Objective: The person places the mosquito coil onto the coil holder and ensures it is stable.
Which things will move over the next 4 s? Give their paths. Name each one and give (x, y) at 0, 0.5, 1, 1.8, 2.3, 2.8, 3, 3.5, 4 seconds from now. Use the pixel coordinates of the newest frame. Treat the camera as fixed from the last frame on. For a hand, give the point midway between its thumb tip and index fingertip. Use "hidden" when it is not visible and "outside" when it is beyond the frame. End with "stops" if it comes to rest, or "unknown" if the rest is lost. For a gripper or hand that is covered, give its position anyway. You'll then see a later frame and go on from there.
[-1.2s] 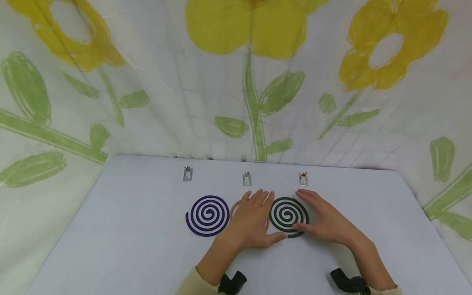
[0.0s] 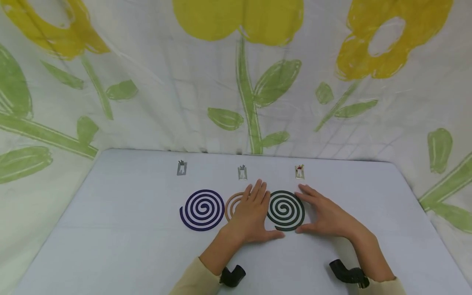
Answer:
dark green mosquito coil: (285, 211) (285, 211) (285, 210) (285, 209) (285, 208) (287, 204) (285, 198) (286, 184) (287, 175)
left hand: (273, 212) (273, 211) (273, 210) (273, 210) (273, 210) (275, 205) (273, 199) (272, 184) (275, 172)
right hand: (292, 213) (292, 213) (292, 213) (292, 212) (293, 209) (295, 207) (294, 200) (294, 187) (295, 178)

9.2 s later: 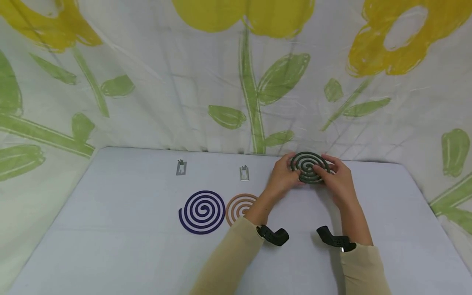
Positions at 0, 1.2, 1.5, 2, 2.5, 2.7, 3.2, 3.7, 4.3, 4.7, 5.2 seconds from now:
dark green mosquito coil: (309, 167) (308, 181) stops
left hand: (295, 163) (296, 173) stops
right hand: (316, 161) (313, 172) (313, 171) (314, 170) (315, 171) (314, 173) stops

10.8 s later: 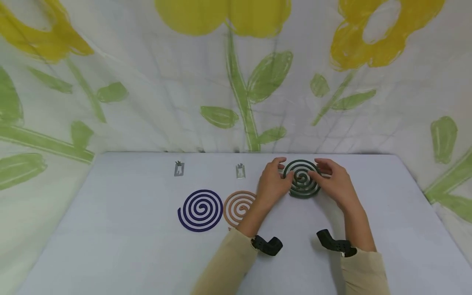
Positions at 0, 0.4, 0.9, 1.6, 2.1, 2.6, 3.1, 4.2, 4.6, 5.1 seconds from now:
left hand: (286, 165) (278, 166) (268, 174) (231, 195) (226, 202) (227, 207) (230, 207) (230, 213) stops
right hand: (309, 166) (305, 164) (283, 163) (257, 185) (253, 199) (249, 205) (248, 211) stops

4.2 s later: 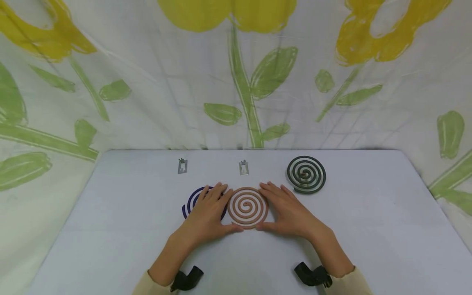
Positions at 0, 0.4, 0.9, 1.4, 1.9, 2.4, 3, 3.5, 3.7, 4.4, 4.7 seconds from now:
tan mosquito coil: (248, 207) (247, 207) (248, 208) (247, 207) (247, 208) (248, 208) (245, 204) (244, 198) (244, 195) (243, 192) (244, 183)
left hand: (235, 210) (235, 211) (235, 210) (235, 211) (235, 211) (235, 211) (232, 206) (231, 201) (230, 199) (231, 193) (232, 186)
right hand: (256, 208) (257, 208) (255, 207) (256, 208) (255, 210) (255, 209) (253, 205) (253, 200) (254, 198) (254, 195) (255, 187)

